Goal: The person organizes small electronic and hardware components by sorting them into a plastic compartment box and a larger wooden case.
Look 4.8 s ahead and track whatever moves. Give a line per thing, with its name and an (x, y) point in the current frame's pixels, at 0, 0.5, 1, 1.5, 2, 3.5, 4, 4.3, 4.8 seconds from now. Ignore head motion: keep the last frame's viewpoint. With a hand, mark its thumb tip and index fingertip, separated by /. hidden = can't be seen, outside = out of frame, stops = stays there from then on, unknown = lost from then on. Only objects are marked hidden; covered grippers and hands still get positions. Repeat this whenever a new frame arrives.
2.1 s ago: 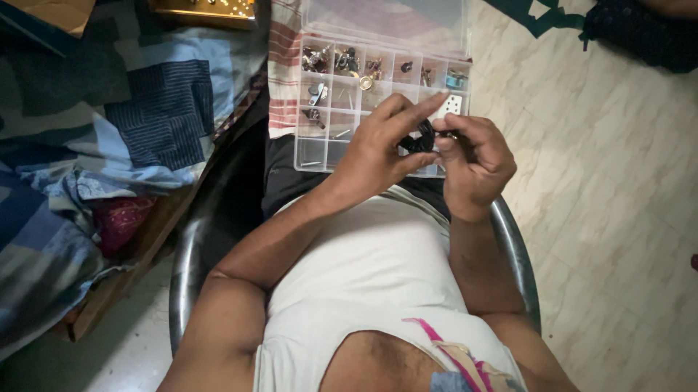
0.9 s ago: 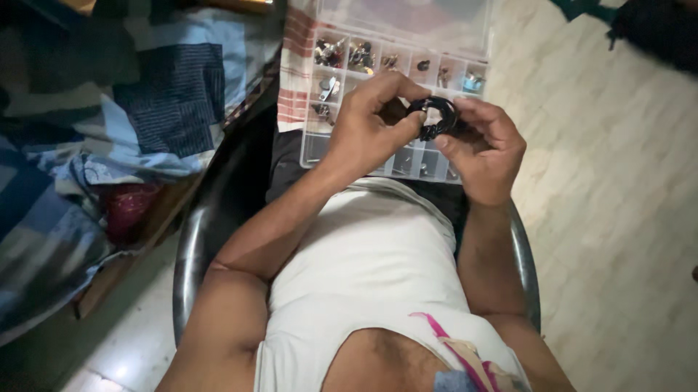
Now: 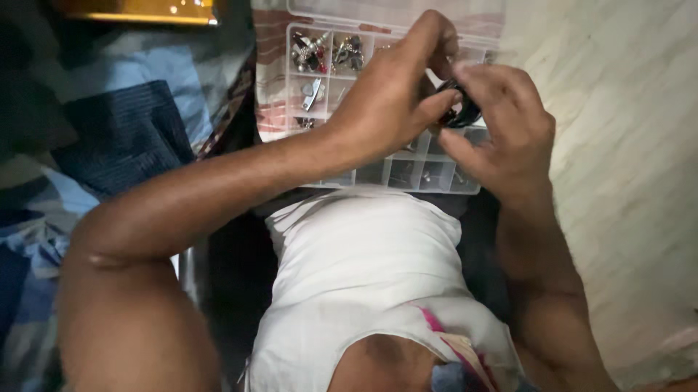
coiled black cable: (460, 103) (510, 102) (504, 96) (497, 93) (488, 93) (476, 96) (453, 91) stops
left hand: (457, 93)/(452, 40) (388, 49)/(390, 22) (384, 65)/(389, 38) (381, 65)/(386, 37) (381, 64)/(384, 36) (376, 73)/(376, 49) (367, 82)/(370, 60) (353, 115)/(368, 89) (348, 130)/(357, 115)
right hand: (443, 126)/(469, 62) (482, 139)/(522, 95) (469, 131)/(516, 92) (471, 135)/(493, 99) (469, 134)/(482, 110) (483, 121)/(484, 113) (486, 133)/(494, 119) (433, 96)/(432, 73) outside

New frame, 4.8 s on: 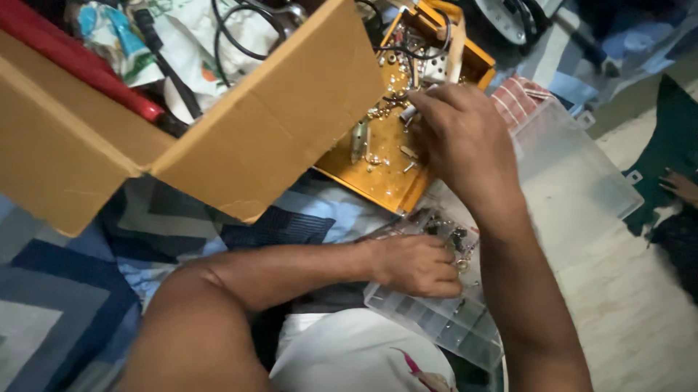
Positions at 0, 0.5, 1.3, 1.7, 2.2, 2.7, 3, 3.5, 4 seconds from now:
white five-hole socket: (435, 68) (435, 68) (402, 95) (374, 117) stops
black plastic electrical part: hidden hidden hidden (393, 139) (393, 139) (397, 135) (421, 104) (410, 118) (404, 121)
white cylindrical tube: (408, 112) (386, 157) stops
tan strap: (456, 49) (456, 49) (430, 86) (399, 66) (470, 70) (441, 66) stops
left hand: (441, 294)/(452, 289) (446, 281)/(459, 277) (443, 273)/(455, 267) stops
right hand: (417, 128)/(412, 96) (411, 151)/(404, 127) (437, 127)/(438, 104) (422, 138)/(424, 96) (579, 39)/(590, 14) (415, 138)/(410, 128) (449, 92)/(434, 76) (443, 101)/(432, 87) (433, 109)/(433, 102)

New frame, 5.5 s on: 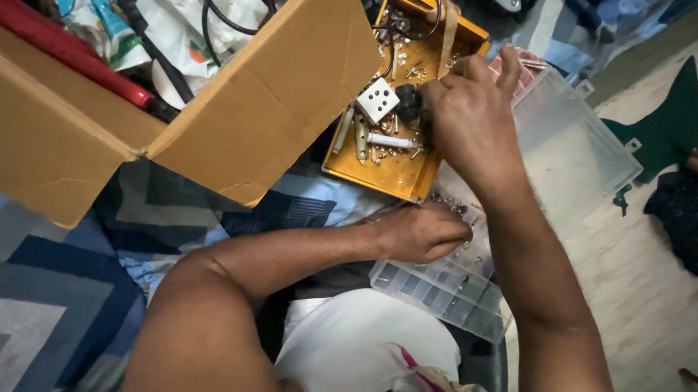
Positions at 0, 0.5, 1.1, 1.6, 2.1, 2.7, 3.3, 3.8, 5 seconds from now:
silver bolt: hidden hidden hidden (513, 196) (480, 237) (468, 234) hidden hidden hidden
left hand: (457, 245)/(465, 240) (456, 246)/(465, 241) (456, 245)/(468, 240) (464, 241)/(473, 240) (470, 250)/(482, 232) (460, 245)/(472, 233) (459, 242)/(469, 239) (460, 218)/(473, 228) (469, 322)/(447, 315)
right hand: (444, 102)/(435, 102) (428, 109)/(429, 105) (411, 117)/(414, 94) (512, 193)/(525, 175) (479, 243)/(498, 232) (473, 244)/(486, 231) (473, 243)/(482, 235) (467, 235)/(476, 221) (392, 372)/(381, 369)

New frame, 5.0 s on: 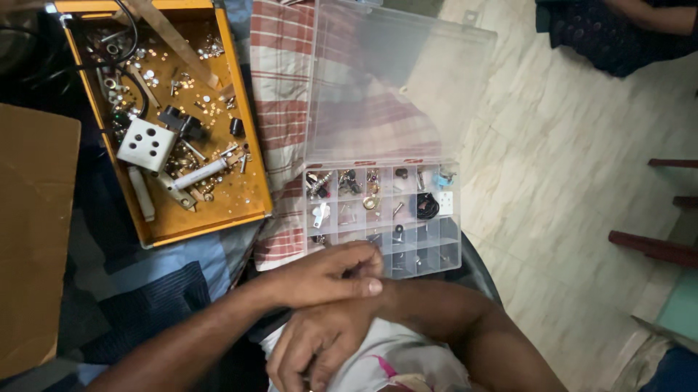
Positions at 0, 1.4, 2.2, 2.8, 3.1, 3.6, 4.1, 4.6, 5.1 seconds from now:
left hand: (377, 288)/(364, 287) (362, 279)/(344, 274) (353, 291)/(340, 288) (349, 283)/(351, 285) (349, 298)/(341, 291) (354, 287)/(347, 285) (346, 215)/(362, 216) (342, 211)/(347, 209) (340, 211)/(341, 215)
right hand: outside (307, 374)/(305, 376) (287, 375)/(282, 374) (290, 376)/(283, 376) (284, 375)/(280, 375) (296, 374)/(288, 372) (393, 208)/(387, 200) (371, 205)/(363, 196) (360, 212)/(356, 202)

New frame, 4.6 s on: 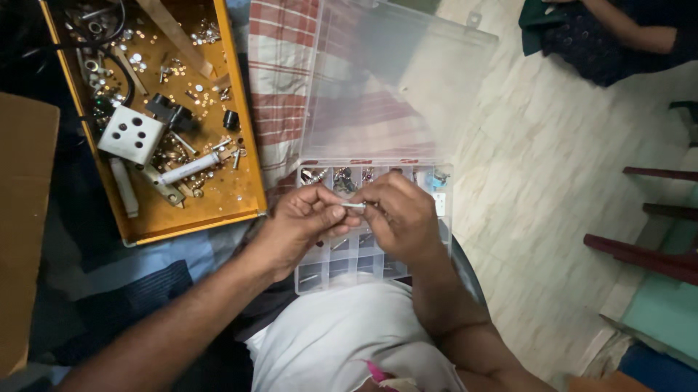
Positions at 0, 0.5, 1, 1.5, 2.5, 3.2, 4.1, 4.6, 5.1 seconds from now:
right hand: (368, 203)/(360, 194) (357, 211)/(352, 200) (347, 213)/(349, 203) (352, 210)/(351, 201) (356, 204)/(357, 196) (351, 210)/(352, 201) (355, 205)/(357, 193) (347, 217)/(352, 204) (342, 222)/(350, 205)

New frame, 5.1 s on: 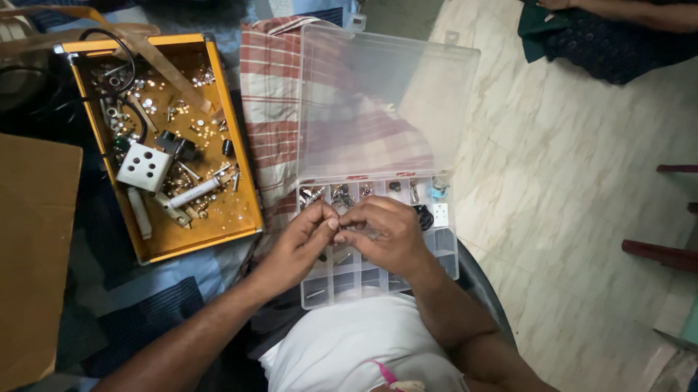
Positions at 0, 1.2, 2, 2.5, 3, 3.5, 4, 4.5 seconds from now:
silver bolt: (339, 225) (339, 218) (310, 206) (292, 198) (298, 202) stops
round gold fitting: hidden hidden (352, 211) (352, 211) (352, 211) (334, 204) (316, 204) (316, 204)
left hand: (334, 223)/(338, 230) (336, 228)/(341, 227) (315, 212)/(318, 206) (292, 206)/(291, 192) (299, 214)/(297, 186) (302, 215)/(299, 188) stops
right hand: (337, 235)/(343, 218) (345, 223)/(339, 209) (392, 203)/(393, 194) (398, 220)/(399, 215) (370, 219)/(370, 205) (350, 210)/(344, 190) (367, 194)/(361, 184) (354, 200)/(349, 188)

